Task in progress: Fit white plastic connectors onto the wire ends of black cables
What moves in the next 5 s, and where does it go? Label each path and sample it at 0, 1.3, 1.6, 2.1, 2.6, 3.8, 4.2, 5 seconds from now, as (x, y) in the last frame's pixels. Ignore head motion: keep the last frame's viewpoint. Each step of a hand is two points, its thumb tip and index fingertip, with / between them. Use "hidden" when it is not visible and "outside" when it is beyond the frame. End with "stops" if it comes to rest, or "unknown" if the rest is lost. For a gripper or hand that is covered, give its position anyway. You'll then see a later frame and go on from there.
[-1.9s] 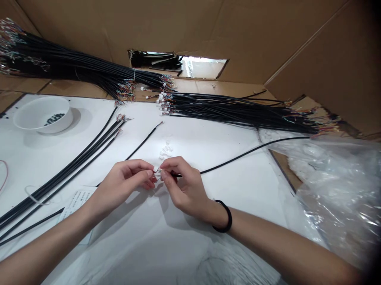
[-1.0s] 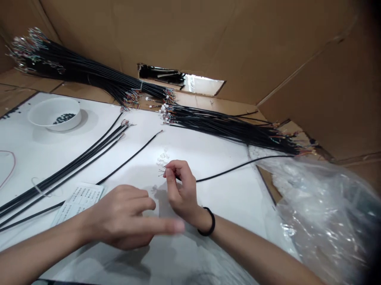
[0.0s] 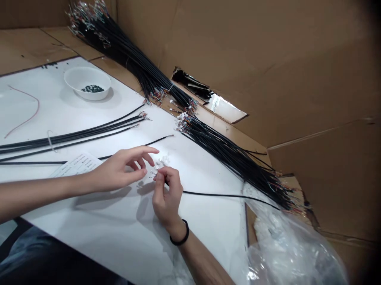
black cable with exposed wire ends: (211, 195) (201, 199) stops
left hand: (147, 168)/(159, 154) (145, 170)/(152, 160) (146, 171)/(153, 163) (151, 168)/(145, 172) (149, 169)/(143, 174) (150, 166)/(144, 172) (148, 170)/(145, 173) (143, 161)/(142, 166)
right hand: (160, 175)/(157, 172) (155, 166)/(153, 163) (154, 168)/(153, 165) (153, 171)/(151, 168) (153, 173)/(148, 170) (150, 173)/(144, 174) (154, 171)/(146, 172) (149, 166)/(145, 169)

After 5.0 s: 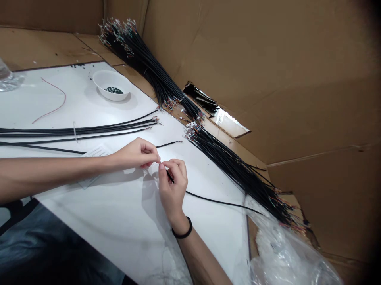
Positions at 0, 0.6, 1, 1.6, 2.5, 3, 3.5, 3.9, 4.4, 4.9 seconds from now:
left hand: (158, 160)/(156, 165) (166, 162)/(154, 166) (168, 162)/(153, 167) (166, 163)/(154, 169) (165, 165)/(152, 173) (167, 161)/(156, 170) (165, 157)/(158, 167) (166, 158)/(154, 167) stops
right hand: (163, 165)/(159, 168) (167, 167)/(162, 174) (162, 169)/(161, 179) (162, 168)/(159, 178) (160, 168)/(158, 177) (163, 170)/(162, 170) (165, 168)/(163, 166) (164, 169)/(162, 169) stops

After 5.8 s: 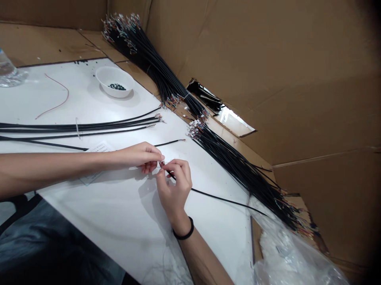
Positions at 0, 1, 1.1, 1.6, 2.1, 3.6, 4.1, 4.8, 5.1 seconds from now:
left hand: (166, 159)/(158, 168) (164, 166)/(155, 173) (163, 166)/(155, 173) (163, 165)/(155, 173) (163, 166)/(155, 174) (161, 166)/(153, 174) stops

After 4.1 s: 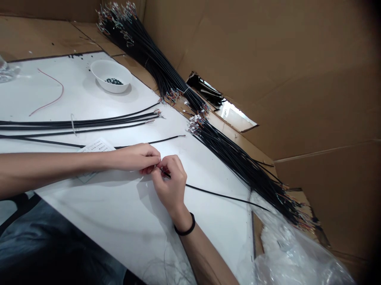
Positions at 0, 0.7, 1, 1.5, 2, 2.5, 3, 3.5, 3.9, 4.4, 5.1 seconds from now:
black cable with exposed wire ends: (214, 194) (214, 194) (213, 193) (213, 193) (213, 193) (213, 193) (213, 193) (214, 193) (215, 194) (217, 192) (219, 185)
left hand: (159, 163)/(153, 171) (159, 163)/(152, 171) (159, 163)/(151, 171) (160, 164)/(151, 171) (160, 164)/(151, 171) (160, 164)/(151, 171) (159, 164)/(149, 171) (158, 164)/(151, 172) (159, 164)/(150, 171) (165, 160)/(154, 169) (172, 155)/(157, 168)

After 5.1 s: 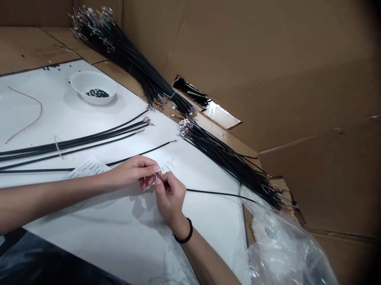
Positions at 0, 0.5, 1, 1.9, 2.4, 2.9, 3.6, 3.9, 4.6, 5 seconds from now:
black cable with exposed wire ends: (211, 192) (217, 187) (221, 184) (224, 182) (207, 178) (220, 190) (253, 191) (352, 207) hidden hidden
small white plastic connector: (158, 171) (158, 169) (159, 166) hidden hidden hidden hidden hidden hidden outside
left hand: (165, 169)/(151, 182) (165, 165)/(153, 180) (163, 163)/(155, 174) (170, 166)/(160, 173) (166, 169)/(158, 176) (171, 181)/(159, 184) (221, 152)/(201, 157) (280, 118)/(235, 141) unknown
right hand: (158, 177)/(159, 188) (162, 176)/(161, 189) (163, 176)/(158, 184) (164, 173)/(165, 173) (195, 164)/(196, 156) unknown

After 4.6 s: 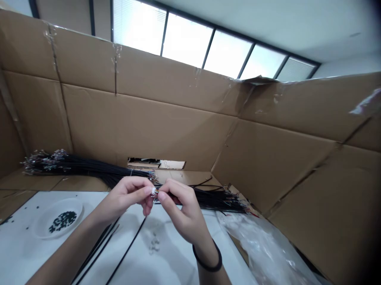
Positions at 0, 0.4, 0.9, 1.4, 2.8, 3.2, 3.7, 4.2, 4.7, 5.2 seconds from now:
black cable with exposed wire ends: (196, 205) (187, 189) (179, 181) (177, 181) (178, 183) (178, 181) (179, 180) (165, 177) (164, 178) (159, 180)
small white plastic connector: (153, 191) (146, 177) (142, 171) (140, 169) stops
left hand: (155, 188)/(152, 203) (146, 175)/(146, 187) (143, 169)/(144, 180) (141, 166)/(142, 175) (141, 166)/(142, 173) (143, 167)/(142, 175) (143, 166)/(142, 174) (142, 168)/(141, 176) stops
right hand: (157, 191)/(158, 205) (149, 185)/(147, 176) (145, 175)/(143, 174) (146, 173)/(147, 178) (146, 172)/(146, 178) (148, 170)/(144, 170) (155, 165)/(149, 161) (153, 174)/(146, 169) (151, 178)/(146, 169) (146, 171)/(146, 162)

